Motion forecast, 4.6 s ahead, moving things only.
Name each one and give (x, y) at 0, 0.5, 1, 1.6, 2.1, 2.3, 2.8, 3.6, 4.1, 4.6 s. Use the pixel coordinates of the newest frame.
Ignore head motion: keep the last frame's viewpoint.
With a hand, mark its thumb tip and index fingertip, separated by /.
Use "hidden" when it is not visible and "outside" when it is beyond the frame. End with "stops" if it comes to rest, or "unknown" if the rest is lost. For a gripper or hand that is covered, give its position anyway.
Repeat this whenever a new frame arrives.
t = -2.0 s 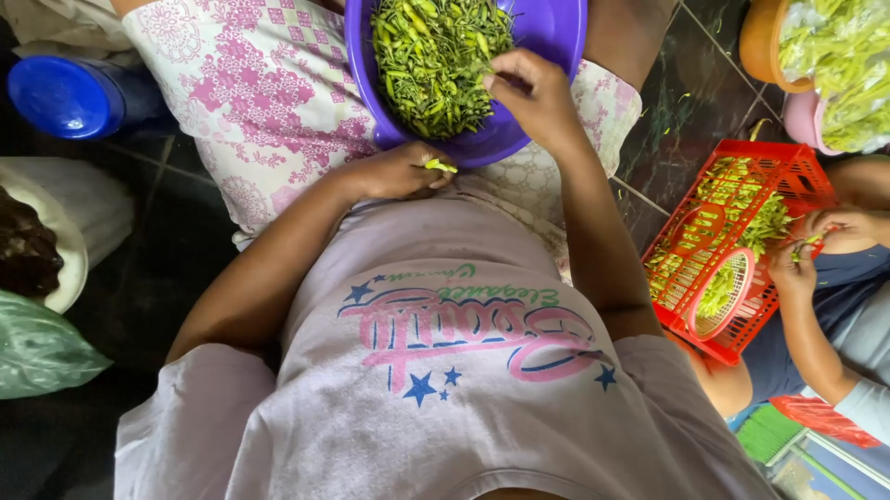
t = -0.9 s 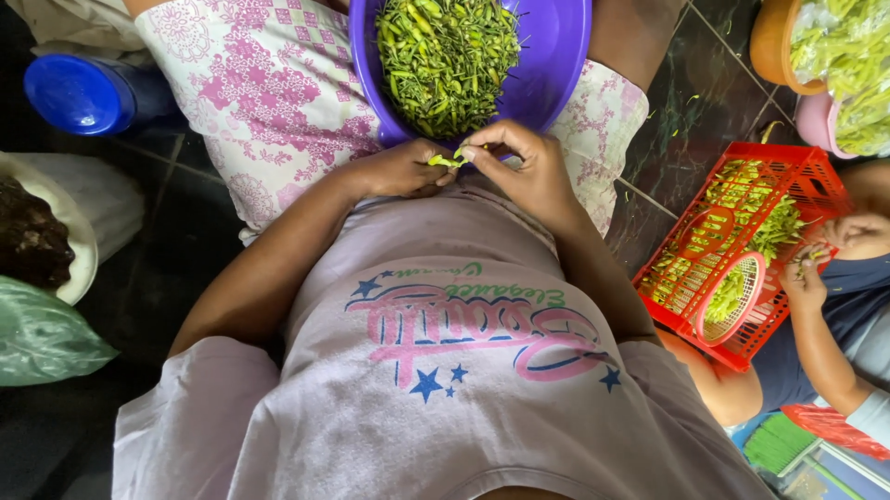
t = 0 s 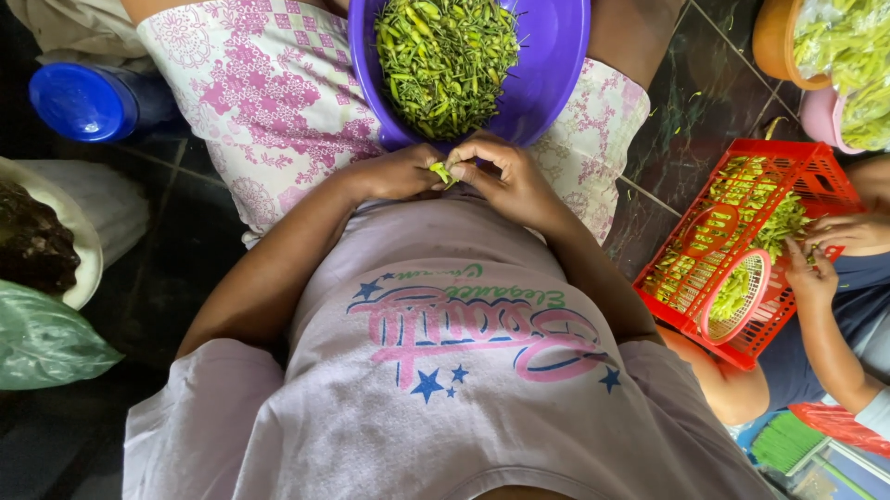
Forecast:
green chili pepper: (451, 172) (477, 144) (462, 163) (460, 160) hidden hidden hidden hidden hidden hidden
left hand: (438, 184)/(427, 195) (444, 182)/(432, 193) (445, 181)/(431, 192) (443, 180)/(432, 191) (445, 181)/(436, 194) (445, 184)/(437, 196) (444, 181)/(435, 190) (446, 177)/(463, 184) (439, 187)/(435, 197) (445, 180)/(447, 194)
right hand: (452, 171)/(448, 166) (475, 147)/(474, 129) (471, 167)/(463, 157) (463, 166)/(468, 157) (460, 178)/(457, 166) (459, 168)/(450, 160) (457, 174)/(456, 159) (454, 167)/(461, 114) (440, 172)/(437, 165) (539, 8)/outside

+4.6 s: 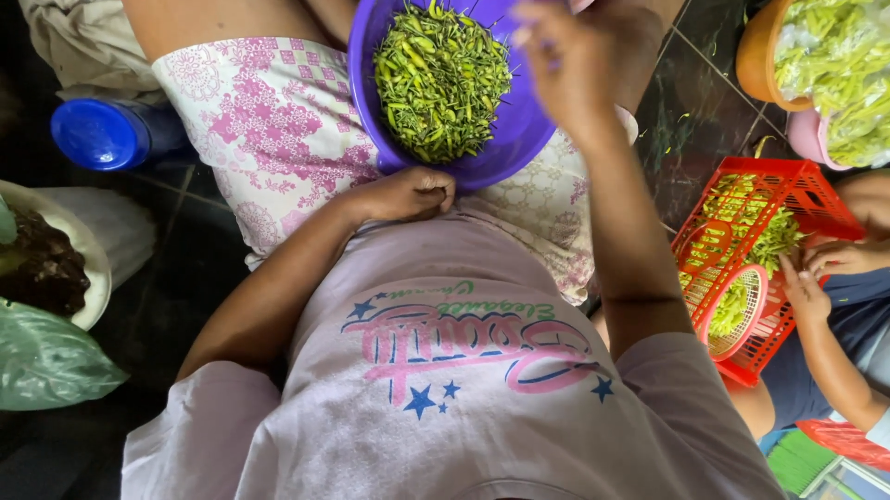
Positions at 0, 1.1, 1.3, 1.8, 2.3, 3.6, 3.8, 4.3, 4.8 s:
right hand: (524, 37)/(516, 14) (460, 65)/(451, 51) (486, 84)/(473, 50) (436, 181)/(435, 169) (473, 130)/(465, 124) (459, 181)/(451, 172) (453, 184)/(445, 186) (444, 193)/(440, 186) (458, 75)/(452, 75)

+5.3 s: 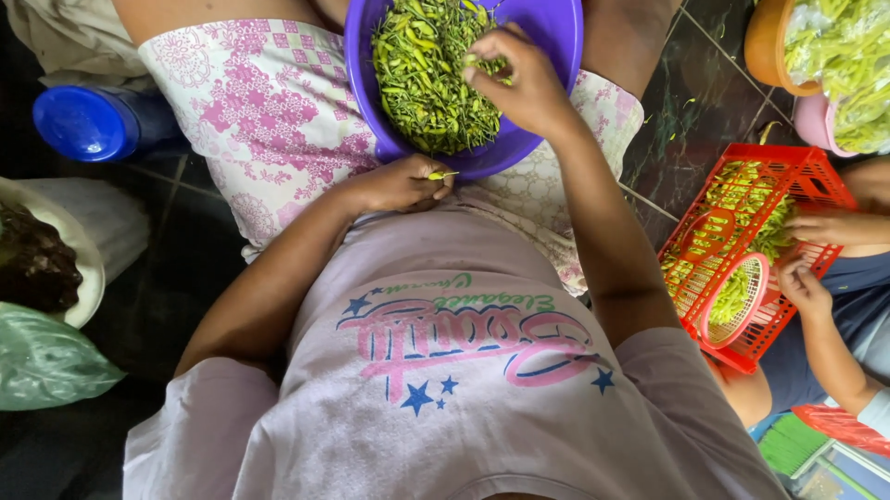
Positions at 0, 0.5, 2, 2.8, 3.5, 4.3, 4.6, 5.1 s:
green chili pepper: (471, 60) (497, 88) (475, 141) hidden hidden hidden hidden hidden
right hand: (468, 74)/(472, 62) (495, 107)/(509, 49) (494, 150)/(473, 129) (562, 36)/(552, 12) (483, 98)/(472, 74) (444, 181)/(438, 177) (448, 182)/(447, 172) (487, 138)/(471, 133)

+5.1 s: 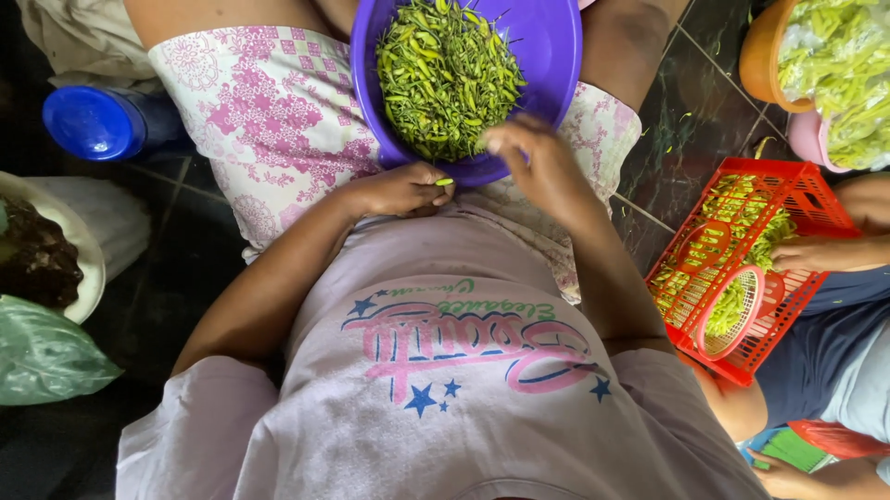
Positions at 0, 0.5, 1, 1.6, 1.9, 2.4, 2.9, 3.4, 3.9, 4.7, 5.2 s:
green chili pepper: (444, 182) (439, 159) (443, 163) (437, 169) (440, 172) (440, 170) (440, 166) (567, 3) hidden hidden hidden
green chili pepper: hidden hidden (493, 75) (473, 159) (465, 166) hidden hidden hidden hidden hidden hidden
left hand: (443, 193)/(435, 207) (443, 172)/(437, 190) (450, 178)/(445, 192) (441, 182)/(437, 197) stops
right hand: (499, 143)/(483, 138) (464, 72)/(473, 70) (493, 80)/(492, 57) (487, 157)/(485, 152) (477, 164)/(478, 162) (457, 170)/(460, 169) (479, 122)/(473, 91) (579, 20)/outside (430, 36)/(416, 4) (449, 41)/(430, 37) (494, 81)/(477, 71)

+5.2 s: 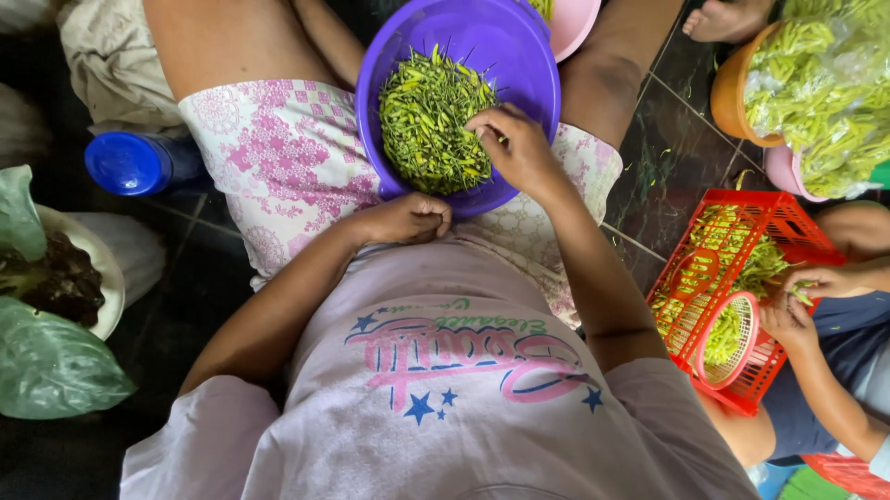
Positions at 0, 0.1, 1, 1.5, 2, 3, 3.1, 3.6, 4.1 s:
green chili pepper: hidden hidden (471, 130) (437, 203) (432, 210) (472, 149) (536, 39) hidden hidden
right hand: (481, 132)/(466, 124) (475, 128)/(457, 120) (468, 137)/(464, 124) (439, 200)/(438, 191) (438, 218)/(439, 213) (484, 150)/(481, 147) (560, 63)/(556, 31) (429, 121)/(426, 115) (452, 190)/(450, 185)

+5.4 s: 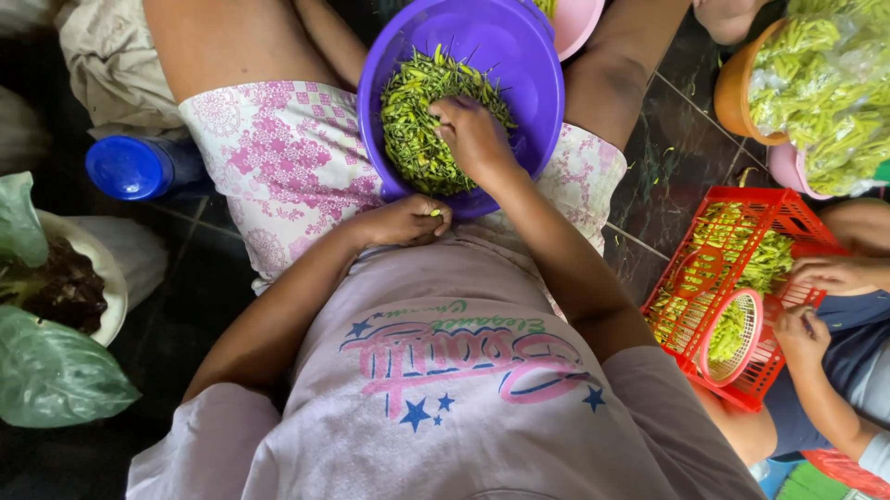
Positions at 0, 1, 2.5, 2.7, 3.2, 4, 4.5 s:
green chili pepper: hidden hidden hidden hidden hidden (487, 151) (457, 205)
right hand: (439, 126)/(432, 108) (451, 207)/(454, 197) (519, 140)/(533, 110) (489, 125)/(482, 112) (461, 138)/(452, 118) (484, 158)/(485, 139) (462, 211)/(457, 200)

